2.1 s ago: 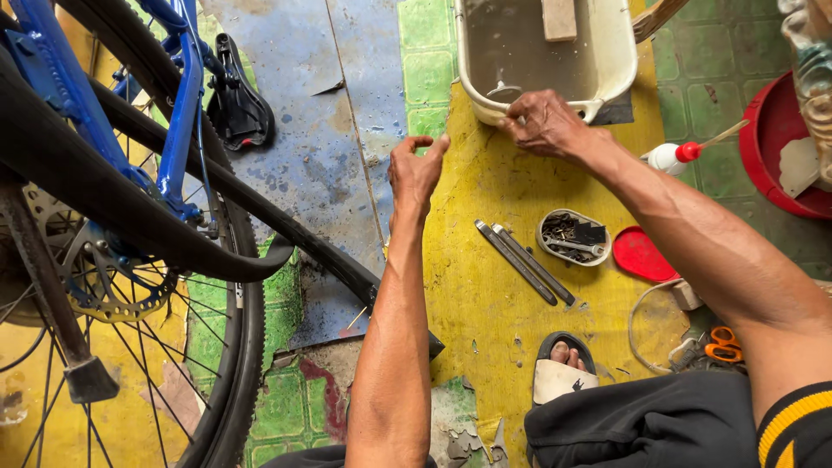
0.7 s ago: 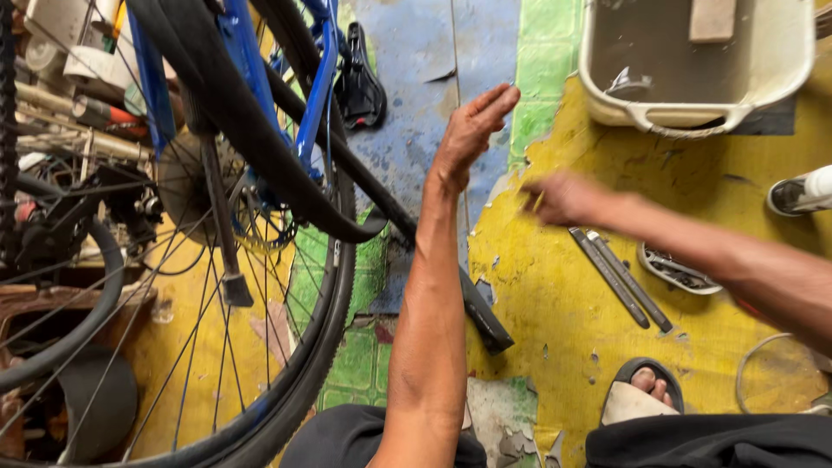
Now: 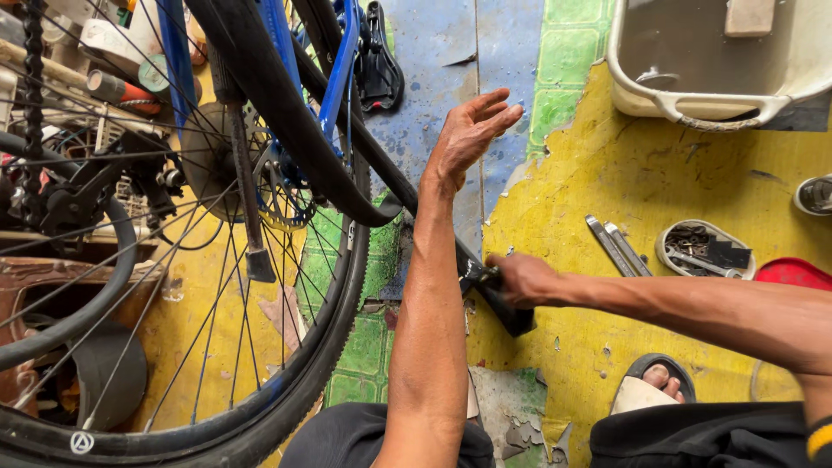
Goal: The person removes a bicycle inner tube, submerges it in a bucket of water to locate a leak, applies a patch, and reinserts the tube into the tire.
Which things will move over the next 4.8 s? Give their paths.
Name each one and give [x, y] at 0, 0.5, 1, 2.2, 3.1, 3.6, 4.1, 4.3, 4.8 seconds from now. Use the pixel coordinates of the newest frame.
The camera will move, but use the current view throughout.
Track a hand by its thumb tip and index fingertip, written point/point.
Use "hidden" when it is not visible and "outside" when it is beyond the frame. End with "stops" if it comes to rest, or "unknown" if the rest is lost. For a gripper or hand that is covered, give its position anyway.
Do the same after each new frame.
black bicycle inner tube: [400, 190] [416, 130] [438, 139] [423, 136] [423, 184] [402, 181] [420, 175] [421, 202] [452, 144]
left hand: [516, 111]/[506, 92] [475, 118]/[481, 152] [508, 157]/[507, 152] [484, 159]/[491, 161] [387, 104]/[369, 98] [284, 23]/[238, 39] outside outside outside
right hand: [510, 282]/[489, 258] [589, 162]/[577, 150] [586, 180]/[575, 172] [546, 202]/[553, 202] [551, 290]/[550, 286] [528, 251]/[532, 247] [539, 248]/[540, 246] [552, 271]/[549, 271] [530, 225]/[529, 227]

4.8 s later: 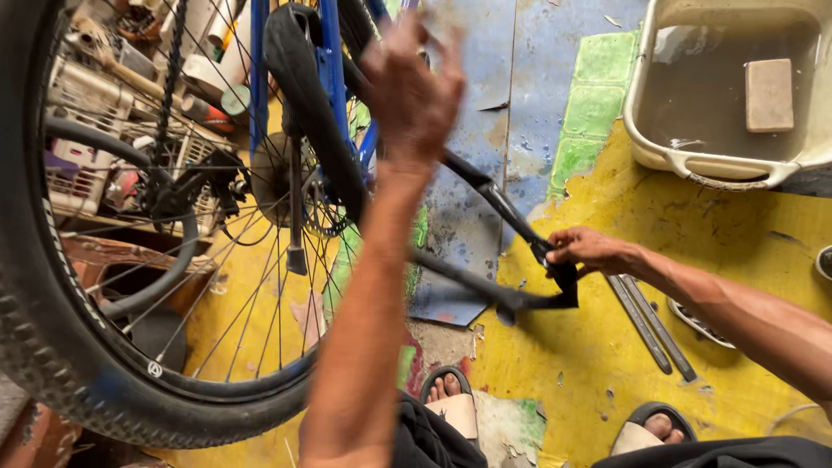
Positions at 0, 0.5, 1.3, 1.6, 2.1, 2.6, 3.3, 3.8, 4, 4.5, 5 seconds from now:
black bicycle inner tube: [474, 178] [474, 207] [446, 220] [445, 216] [455, 198] [452, 204] [458, 201] [474, 197] stops
left hand: [448, 34]/[435, 47] [504, 220]/[520, 231] [493, 229]/[492, 232] [486, 251]/[510, 243] [540, 256]/[543, 261] [551, 261]/[546, 277] [565, 259]/[556, 245] [575, 256]/[581, 248] stops
right hand: [542, 258]/[542, 261] [558, 254]/[553, 263] [556, 260]/[555, 247] [556, 245]/[557, 234] [597, 240]/[603, 233] [724, 279]/[716, 284] [707, 263]/[708, 264] [590, 242]/[586, 233] [584, 243]/[584, 234] stops

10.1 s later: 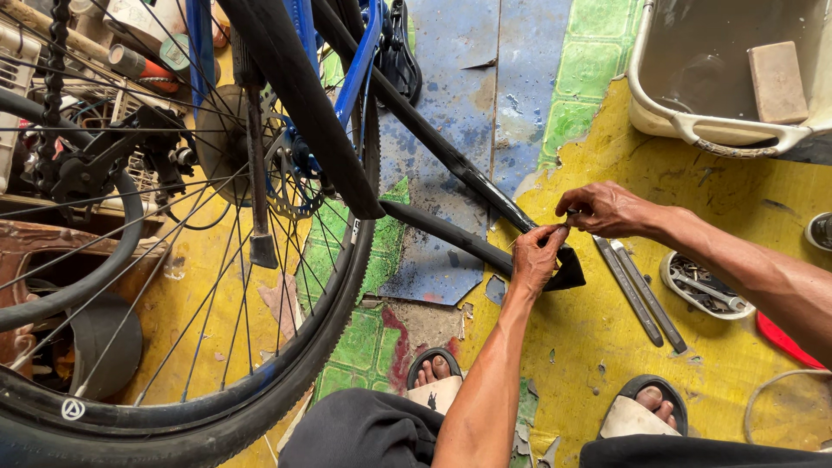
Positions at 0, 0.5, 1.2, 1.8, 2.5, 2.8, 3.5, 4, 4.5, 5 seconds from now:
right hand: [565, 219]/[562, 209] [563, 215]/[571, 212] [569, 217]/[564, 215] [583, 221]/[576, 223] [577, 225]/[577, 228] [578, 230]/[579, 226] [577, 231]/[579, 229] [574, 231]/[575, 226] [571, 235]/[583, 232] [577, 228]/[581, 229]

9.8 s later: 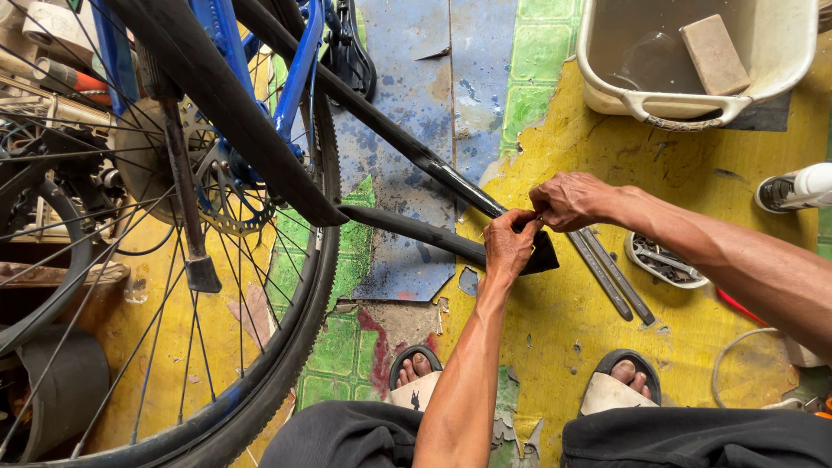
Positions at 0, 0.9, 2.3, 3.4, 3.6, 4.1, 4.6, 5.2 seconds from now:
black bicycle inner tube: [424, 159] [425, 159] [430, 159] [439, 167] [446, 172] [438, 165] [410, 157] [434, 110]
small metal valve tool: [539, 214] [541, 216] hidden [604, 215] stops
left hand: [545, 215]/[539, 209] [543, 216]/[540, 210] [530, 215]/[526, 210] [540, 212]/[532, 198] [504, 178]/[500, 171] [462, 193]/[460, 191] [445, 187]/[454, 200] [492, 213]/[481, 239]
right hand: [547, 210]/[547, 213] [544, 213]/[547, 214] [618, 204]/[625, 207] [589, 195]/[592, 192] [560, 203]/[569, 208] [521, 248]/[534, 208] [517, 217]/[524, 214] [536, 129]/[544, 125]

